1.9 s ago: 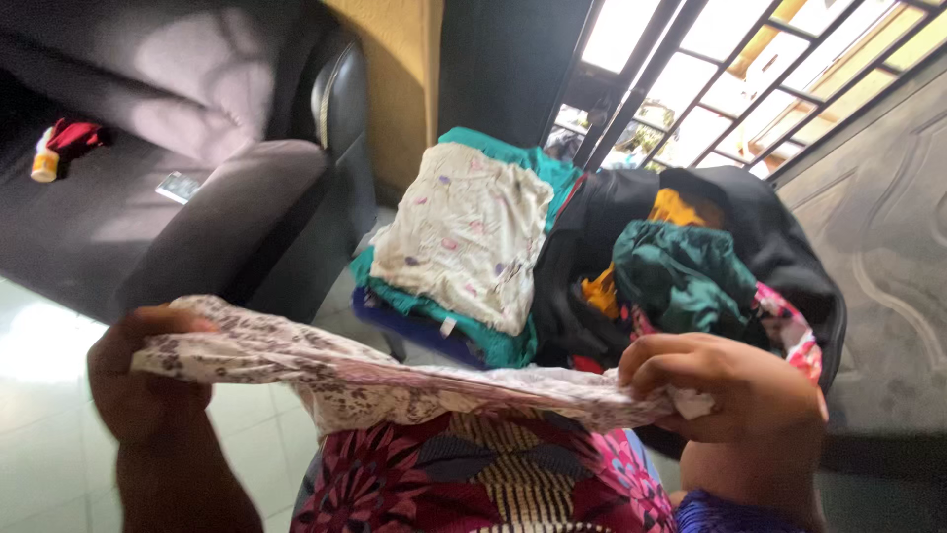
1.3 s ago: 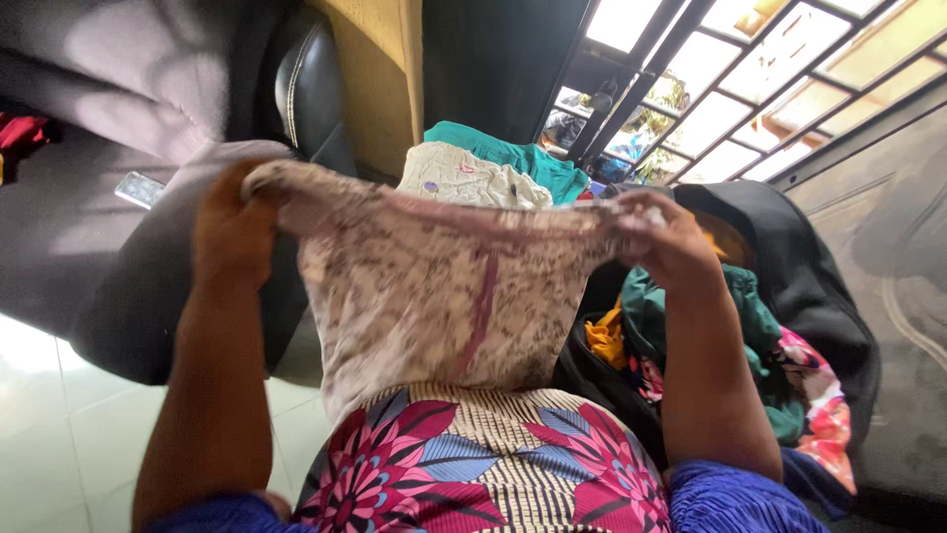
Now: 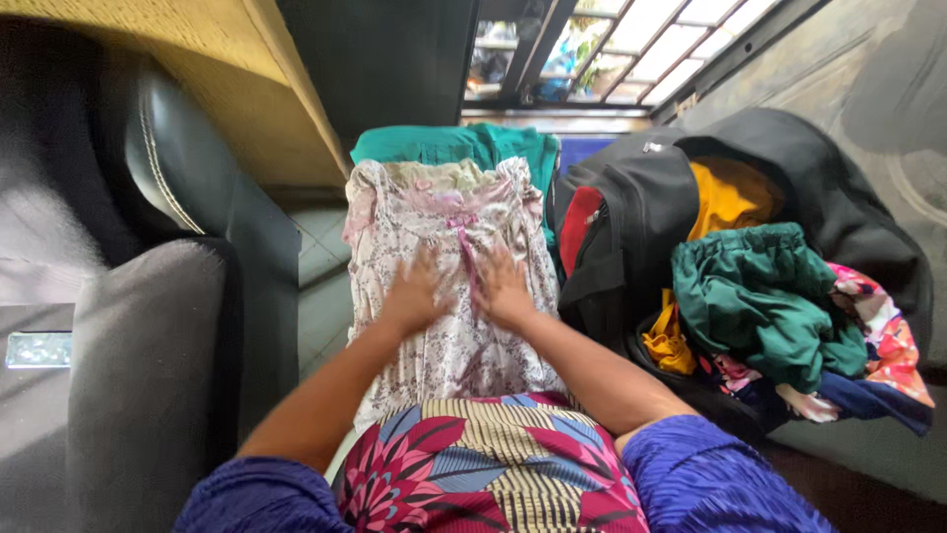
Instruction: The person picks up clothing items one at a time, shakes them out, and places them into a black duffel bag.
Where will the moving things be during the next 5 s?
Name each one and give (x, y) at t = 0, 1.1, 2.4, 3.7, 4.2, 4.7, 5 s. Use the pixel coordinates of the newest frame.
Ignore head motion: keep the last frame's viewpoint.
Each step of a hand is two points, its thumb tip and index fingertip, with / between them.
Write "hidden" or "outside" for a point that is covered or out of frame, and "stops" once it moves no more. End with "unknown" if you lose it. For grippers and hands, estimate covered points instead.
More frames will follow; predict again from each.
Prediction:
white floral top with pink ribbon: (451, 289) (458, 280) (443, 322) stops
green shorts with white logo: (762, 303) (762, 303) (764, 320) (747, 383) outside outside outside
left hand: (452, 296)/(447, 259) (459, 374)/(467, 334) (669, 298)/(647, 251) (666, 385)/(700, 376) (899, 301)/(931, 296) (942, 385)/outside outside
right hand: (474, 294)/(482, 254) (508, 360)/(492, 325) (711, 383)/(720, 345) (763, 363)/(782, 339) outside outside outside

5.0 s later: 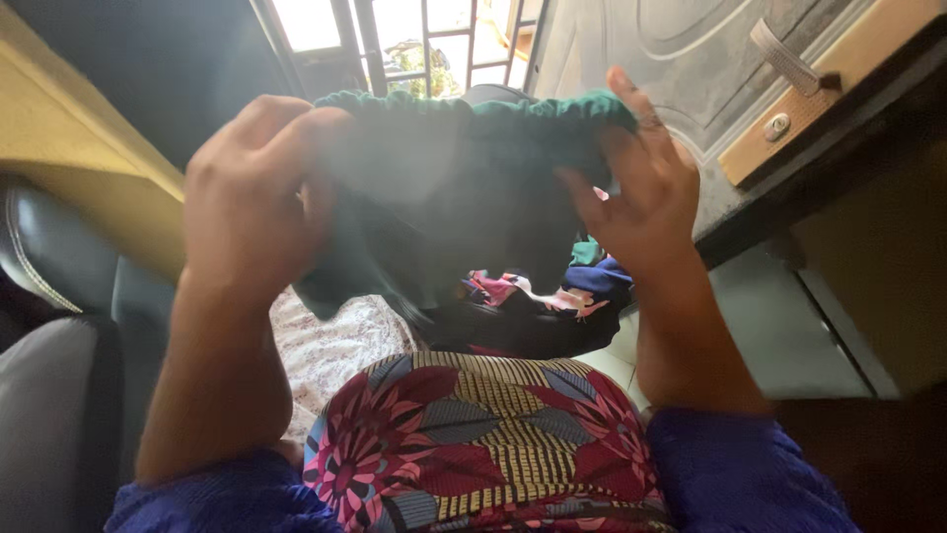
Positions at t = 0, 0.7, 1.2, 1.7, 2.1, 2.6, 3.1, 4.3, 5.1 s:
green shorts with white logo: (451, 192) (356, 192) (261, 239) (222, 310) (169, 251) (210, 294) (231, 203) (303, 286) (320, 295)
left hand: (328, 154)/(345, 121) (198, 203)/(193, 177) (60, 283)/(45, 263) (23, 341)/(4, 315) outside (33, 322)/(21, 296) (78, 210)/(65, 186) (260, 401)/(274, 387) (308, 378)/(302, 352)
right hand: (563, 169)/(593, 126) (429, 197)/(436, 144) (318, 222)/(313, 201) (255, 252)/(242, 222) (207, 229)/(192, 213) (259, 243)/(252, 209) (254, 151)/(251, 126) (376, 375)/(362, 353) (386, 310)/(390, 275)

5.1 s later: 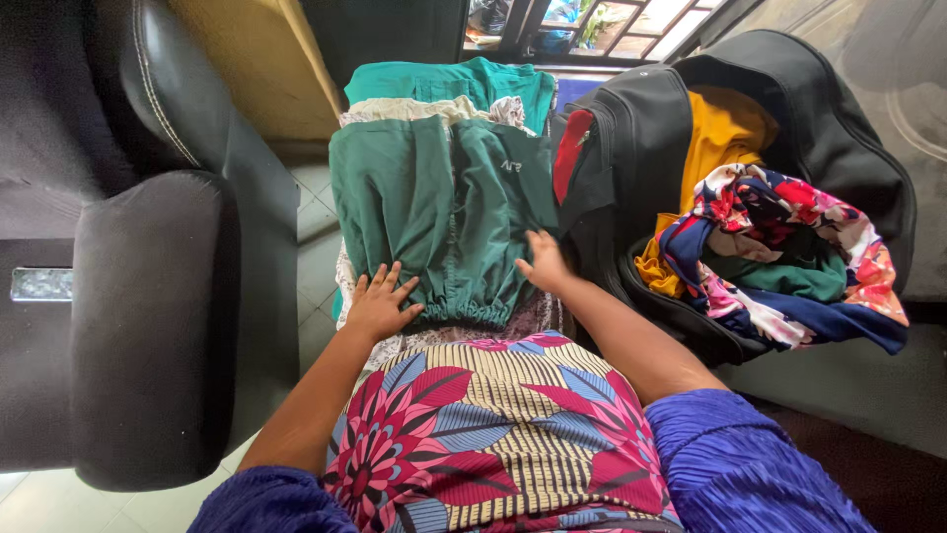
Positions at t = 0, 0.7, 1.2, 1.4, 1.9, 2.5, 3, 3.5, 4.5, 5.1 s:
plain green shorts: (792, 274) (792, 274) (792, 274) (792, 274) (774, 281) (822, 302) (820, 260) (769, 243) (733, 220) (743, 254)
navy and red floral garment: (784, 252) (784, 252) (784, 252) (784, 252) (784, 252) (784, 252) (799, 297) (782, 299) (785, 285) (794, 276)
left hand: (422, 308)/(417, 277) (425, 317)/(426, 285) (415, 299)/(419, 271) (447, 267)/(437, 254) (685, 295)/(696, 280) (758, 305)/(755, 289) (744, 234)/(754, 221) (703, 230)/(697, 211) (644, 165)/(655, 142) (675, 253)/(657, 167)
right hand: (510, 260)/(523, 223) (490, 256)/(495, 203) (662, 243)/(661, 216) (774, 267)/(785, 243) (795, 310)/(802, 295) (806, 348)/(849, 317) (786, 347)/(818, 325) (787, 332)/(789, 325) (786, 337)/(788, 312) (703, 300)/(700, 281)

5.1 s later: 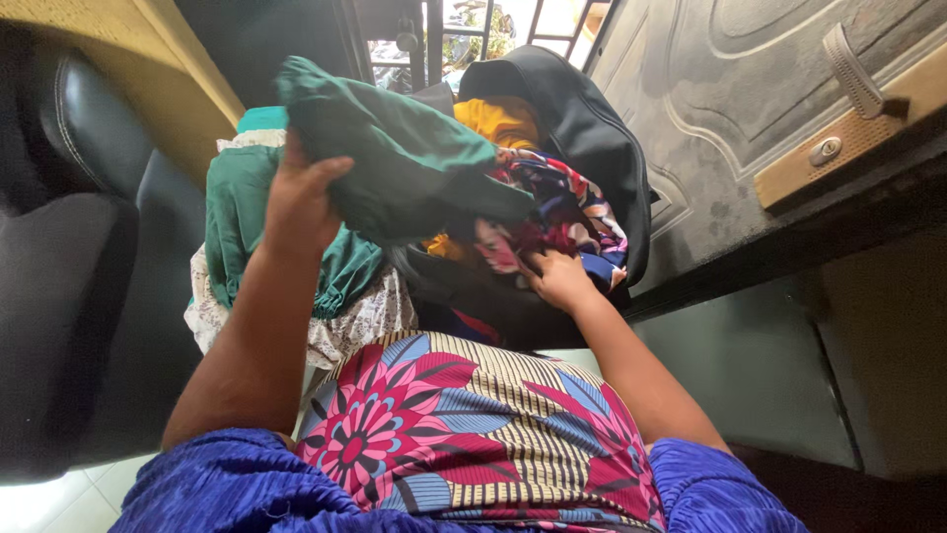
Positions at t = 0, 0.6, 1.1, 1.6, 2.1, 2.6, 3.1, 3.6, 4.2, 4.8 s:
plain green shorts: (400, 160) (417, 228) (500, 223) (554, 227) (584, 231) (571, 242) (586, 227) (560, 247) (561, 265) (555, 261)
navy and red floral garment: (550, 222) (582, 203) stops
left hand: (346, 163)/(320, 95) (397, 204)/(416, 192) (422, 236)/(450, 196) (440, 185)/(453, 160) (431, 164)/(428, 131) (408, 188)/(442, 139) (455, 222)/(442, 193) (454, 245)/(453, 212) (442, 248)/(444, 215) (427, 242)/(432, 213)
right hand: (524, 272)/(526, 258) (504, 254)/(493, 215) (561, 235)/(584, 197) (630, 231)/(639, 210) (671, 197)/(706, 161) (656, 186)/(702, 192) (634, 206)/(650, 179) (594, 290)/(629, 195) (808, 330)/(895, 132) (696, 314)/(737, 143)

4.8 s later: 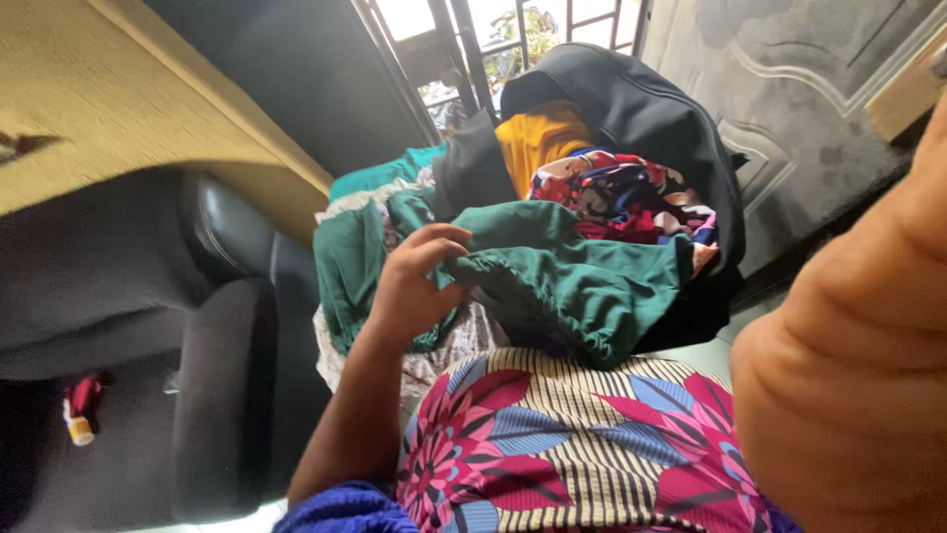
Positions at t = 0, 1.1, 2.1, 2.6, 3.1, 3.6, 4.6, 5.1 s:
plain green shorts: (570, 281) (584, 272) (591, 271) (546, 284) (358, 301) (299, 302) (269, 191) (368, 252)
left hand: (468, 281)/(464, 254) (484, 284)/(486, 252) (490, 258)/(495, 235) (448, 320)/(462, 284) (237, 329)/(225, 291) (219, 341)/(197, 306) (223, 254)/(211, 237) (348, 327)/(358, 312)
right hand: (694, 316)/(700, 132) (809, 312)/(749, 168) (663, 236)/(664, 205) (620, 242)/(613, 232) (444, 258)/(418, 221) (373, 260)/(348, 227) (366, 195)/(343, 171) (449, 300)/(437, 278)

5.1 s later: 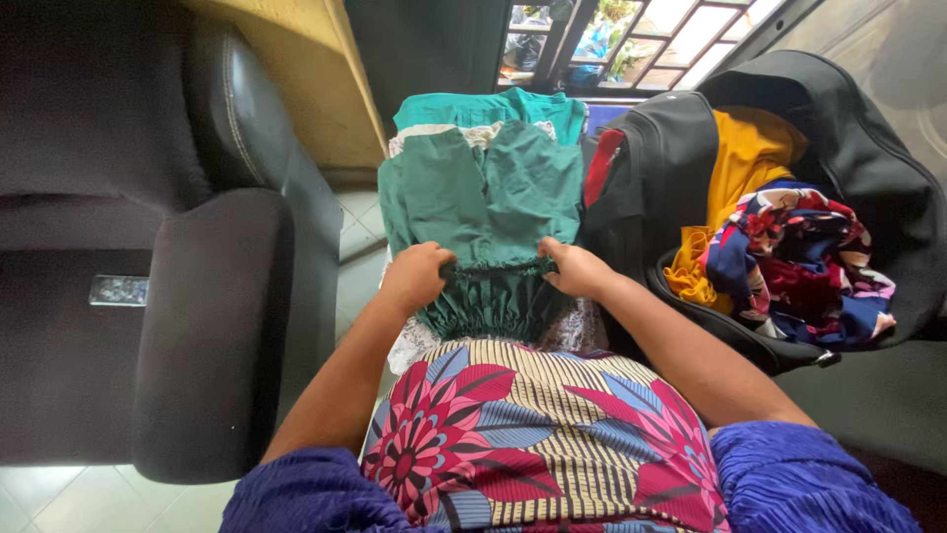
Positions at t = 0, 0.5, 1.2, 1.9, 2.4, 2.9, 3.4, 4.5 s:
plain green shorts: (481, 200) (477, 193) (481, 200) (484, 217) (483, 229) (490, 237) (491, 228) (478, 234)
left hand: (439, 275)/(453, 261) (425, 260)/(422, 237) (426, 283)/(436, 257) (429, 299)/(442, 283) (448, 324)/(447, 289) (484, 299)/(472, 256) (509, 299)/(501, 254) (467, 231)/(450, 184)
right hand: (547, 279)/(542, 252) (536, 264)/(541, 239) (539, 290)/(538, 266) (532, 301)/(535, 286) (532, 320)/(536, 301) (535, 309)/(549, 260) (514, 275)/(501, 241) (552, 323)/(538, 298)

